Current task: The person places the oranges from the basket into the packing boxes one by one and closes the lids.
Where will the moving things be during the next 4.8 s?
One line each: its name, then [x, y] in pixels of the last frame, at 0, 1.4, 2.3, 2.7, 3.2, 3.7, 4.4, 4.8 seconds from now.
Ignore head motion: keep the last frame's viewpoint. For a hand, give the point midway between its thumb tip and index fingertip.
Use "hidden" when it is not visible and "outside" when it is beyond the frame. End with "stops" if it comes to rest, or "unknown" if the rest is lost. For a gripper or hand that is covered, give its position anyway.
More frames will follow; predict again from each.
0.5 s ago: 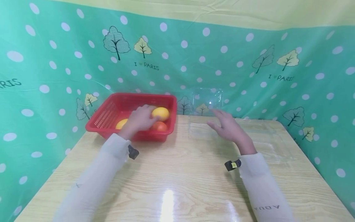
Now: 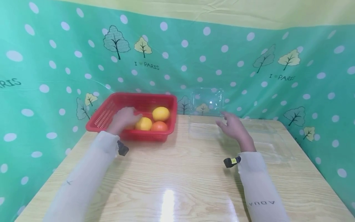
yellow orange: hidden hidden [136, 110] [144, 106] [160, 102] [178, 103] [198, 110] [202, 115]
right hand: [218, 115] [221, 125] stops

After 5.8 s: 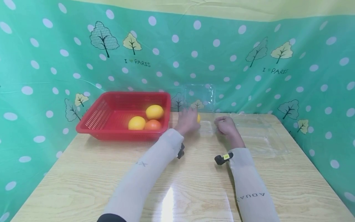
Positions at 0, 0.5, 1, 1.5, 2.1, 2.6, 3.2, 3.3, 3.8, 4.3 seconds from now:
reddish orange: [153, 126] [153, 126] [153, 126] [153, 126] [153, 126] [153, 126] [156, 125] [156, 125] [156, 120] [158, 111]
left hand: [195, 118] [195, 120] [193, 121] [187, 113] [161, 111] [158, 123] [156, 127] [157, 127] [157, 123] [158, 112]

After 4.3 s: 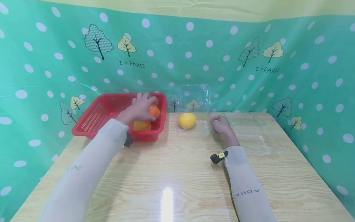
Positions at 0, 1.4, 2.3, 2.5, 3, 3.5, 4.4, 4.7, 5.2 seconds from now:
reddish orange: [153, 112] [184, 107] [202, 116] [204, 119] [206, 120] [206, 121] [205, 124] stops
left hand: [154, 113] [187, 107] [204, 116] [206, 118] [208, 120] [209, 120] [208, 122] [205, 118] [190, 105]

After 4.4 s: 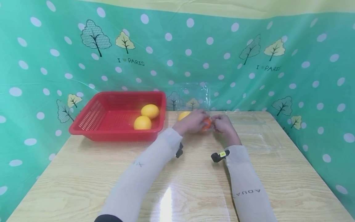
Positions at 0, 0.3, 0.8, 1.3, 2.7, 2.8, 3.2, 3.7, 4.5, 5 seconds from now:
clear plastic clamshell box: [195, 105] [195, 105] [195, 105] [195, 105] [195, 116] [195, 116] [196, 118] [191, 121] [186, 124] [187, 125]
left hand: [208, 121] [205, 117] [190, 104] [180, 99] [178, 93] [178, 95] [178, 100] [176, 108] [174, 121] [176, 126]
right hand: [211, 119] [211, 119] [211, 119] [211, 119] [211, 119] [211, 119] [212, 118] [214, 108] [213, 124] [211, 131]

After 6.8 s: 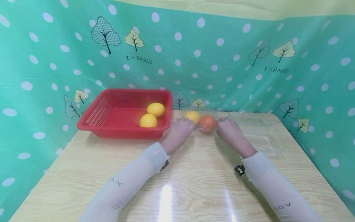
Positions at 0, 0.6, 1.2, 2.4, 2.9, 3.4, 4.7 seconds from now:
yellow orange: [192, 118] [192, 118] [192, 118] [192, 118] [193, 118] [193, 114] [193, 111]
reddish orange: [207, 123] [207, 123] [207, 123] [207, 123] [206, 123] [206, 119] [205, 115]
clear plastic clamshell box: [201, 121] [201, 121] [201, 122] [201, 122] [201, 121] [201, 117] [200, 113]
left hand: [186, 127] [186, 126] [186, 126] [187, 126] [191, 125] [190, 121] [190, 116]
right hand: [218, 129] [219, 130] [219, 131] [216, 128] [211, 125] [210, 121] [209, 115]

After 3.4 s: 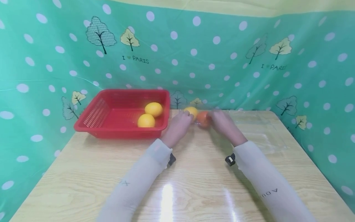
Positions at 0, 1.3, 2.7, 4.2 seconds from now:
right hand: [208, 120] [206, 114] [263, 115] [267, 122]

